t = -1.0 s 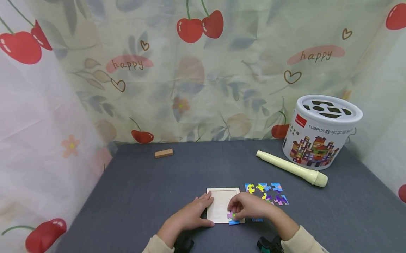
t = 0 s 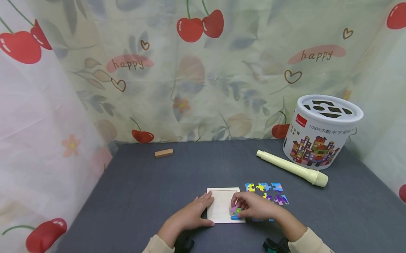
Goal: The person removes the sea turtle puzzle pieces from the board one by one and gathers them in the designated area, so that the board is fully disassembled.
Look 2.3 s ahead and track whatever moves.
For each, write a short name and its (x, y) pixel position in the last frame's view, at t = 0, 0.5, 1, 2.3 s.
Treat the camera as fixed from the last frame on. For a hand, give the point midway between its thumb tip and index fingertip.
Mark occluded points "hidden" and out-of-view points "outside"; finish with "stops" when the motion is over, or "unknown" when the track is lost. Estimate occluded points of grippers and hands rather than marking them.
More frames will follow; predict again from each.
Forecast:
pink and blue puzzle piece: (236, 213) (252, 212) (270, 212) hidden
right hand: (233, 208) (247, 209) (264, 207) unknown

